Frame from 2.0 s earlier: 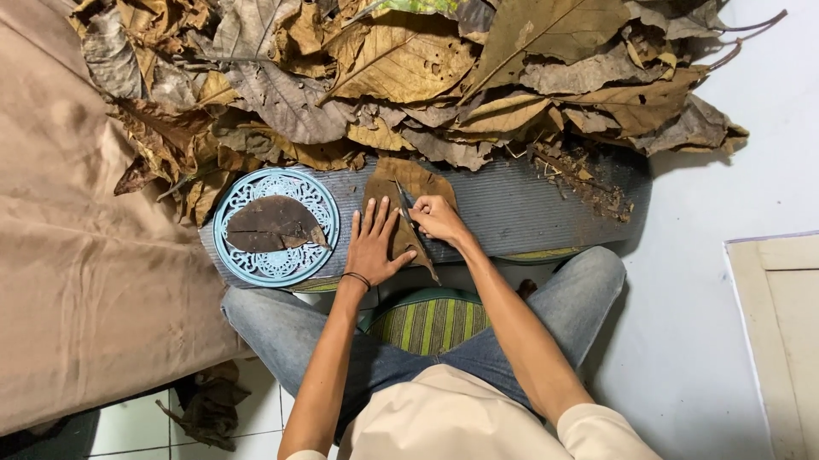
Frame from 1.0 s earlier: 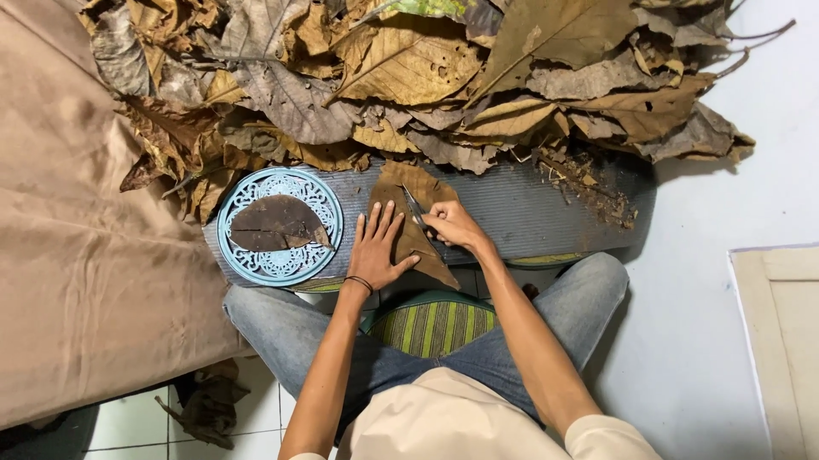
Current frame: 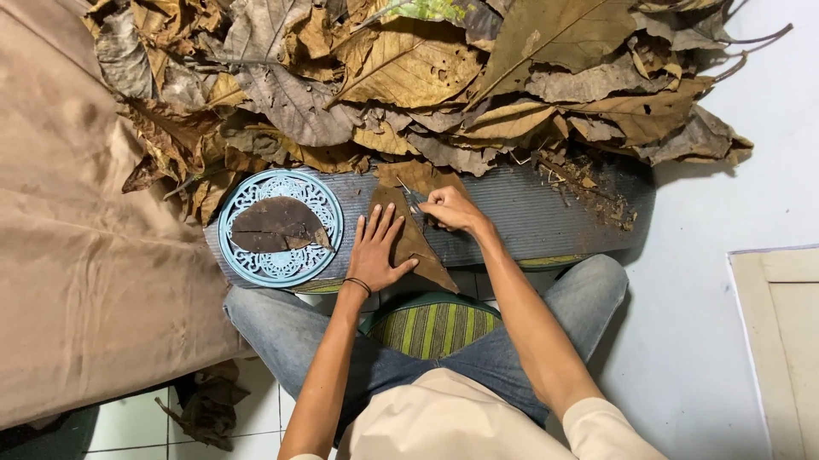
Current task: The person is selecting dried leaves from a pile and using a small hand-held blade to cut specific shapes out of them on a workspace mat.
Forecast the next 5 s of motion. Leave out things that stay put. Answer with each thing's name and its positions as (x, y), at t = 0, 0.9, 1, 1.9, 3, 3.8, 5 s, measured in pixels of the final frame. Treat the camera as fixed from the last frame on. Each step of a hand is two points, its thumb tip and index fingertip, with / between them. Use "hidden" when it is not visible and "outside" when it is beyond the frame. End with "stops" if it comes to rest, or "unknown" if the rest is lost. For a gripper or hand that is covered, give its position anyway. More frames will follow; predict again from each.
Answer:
small green-handled scissors: (413, 199) (415, 196) (415, 195) (411, 190) stops
right hand: (422, 207)/(433, 215) (419, 201)/(431, 204) (419, 199)/(430, 202) (413, 194)/(427, 197) (411, 191)/(421, 194) (404, 189)/(417, 189) (410, 193)/(425, 197)

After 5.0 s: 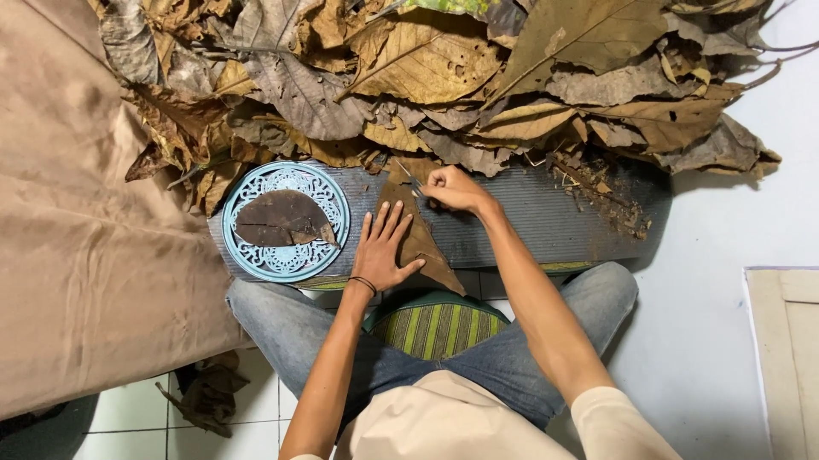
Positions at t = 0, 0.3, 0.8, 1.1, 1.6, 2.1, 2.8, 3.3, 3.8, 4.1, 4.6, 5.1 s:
small green-handled scissors: (417, 185) (464, 219) (519, 258) (516, 256) (510, 253) (510, 250) (506, 246) (504, 247) (499, 244) (494, 241) (489, 237) (483, 233)
pointed brown dried leaf: (415, 235) (422, 227) (423, 212) stops
left hand: (427, 260)/(413, 214) (436, 245)/(414, 205) (441, 227)/(410, 191) stops
right hand: (419, 191)/(434, 196) (471, 221)/(479, 228) (531, 262)/(539, 265) (534, 268)/(539, 266) (526, 262)/(532, 262) (523, 255)/(529, 255) (517, 252)/(524, 251) (517, 258)/(523, 253) (510, 249)/(517, 248) (506, 247)/(514, 246) (499, 243)/(507, 241) (493, 241)/(498, 238)

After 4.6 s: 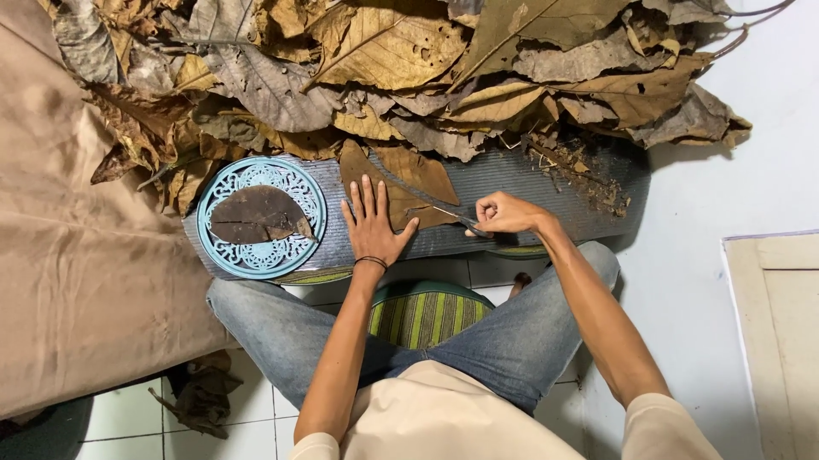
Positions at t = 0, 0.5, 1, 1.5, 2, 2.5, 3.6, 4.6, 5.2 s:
small green-handled scissors: (467, 222) (460, 218) (457, 215) (453, 212) (451, 212) (444, 211) (428, 206) (423, 206) (418, 204)
right hand: (477, 229)/(485, 226) (470, 226)/(476, 224) (463, 223)/(475, 221) (458, 215)/(469, 214) (455, 219)/(464, 220) (448, 217)/(456, 218) (432, 212)/(440, 213) (430, 207)/(433, 211) (426, 204)/(432, 207)

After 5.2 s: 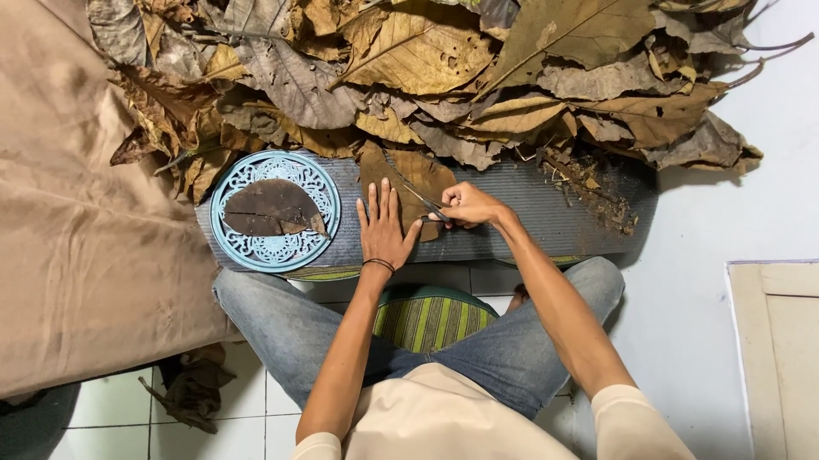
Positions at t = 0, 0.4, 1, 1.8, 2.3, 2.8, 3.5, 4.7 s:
small green-handled scissors: (433, 208) (427, 205) (428, 202) (413, 193) (409, 189) (406, 185) (405, 186) (400, 179)
right hand: (441, 209)/(446, 212) (436, 206)/(442, 208) (429, 207)/(440, 211) (418, 199)/(426, 204) (412, 191)/(418, 199) (408, 191)/(416, 198) (410, 194)/(414, 198) (403, 188)/(412, 193)

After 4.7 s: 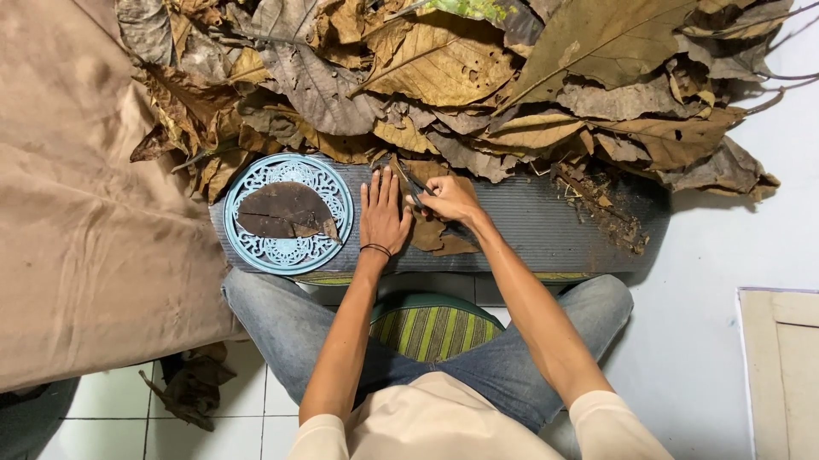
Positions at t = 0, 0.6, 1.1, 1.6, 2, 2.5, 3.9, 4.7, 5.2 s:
small green-handled scissors: (415, 188) (414, 183) (414, 180) (414, 178) (412, 177) (415, 179) (429, 191) (427, 187) (432, 192)
right hand: (417, 197)/(426, 203) (411, 194)/(425, 202) (410, 193)/(424, 199) (410, 190)/(425, 196) (405, 188)/(421, 194) (416, 195)/(429, 197) (438, 206)/(444, 183) (429, 207)/(431, 187) (435, 208)/(436, 191)

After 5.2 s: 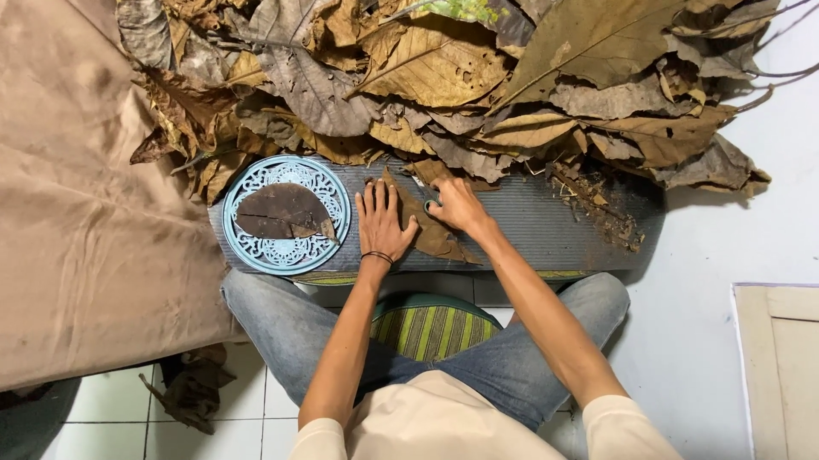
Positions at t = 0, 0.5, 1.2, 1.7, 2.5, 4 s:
small green-handled scissors: (427, 193) (437, 195) (439, 196) (448, 204) (452, 205) (507, 216)
right hand: (431, 209)/(432, 191) (442, 208)/(442, 192) (446, 207)/(445, 187) (454, 218)/(458, 206) (462, 218)/(468, 210) (511, 256)/(515, 252)

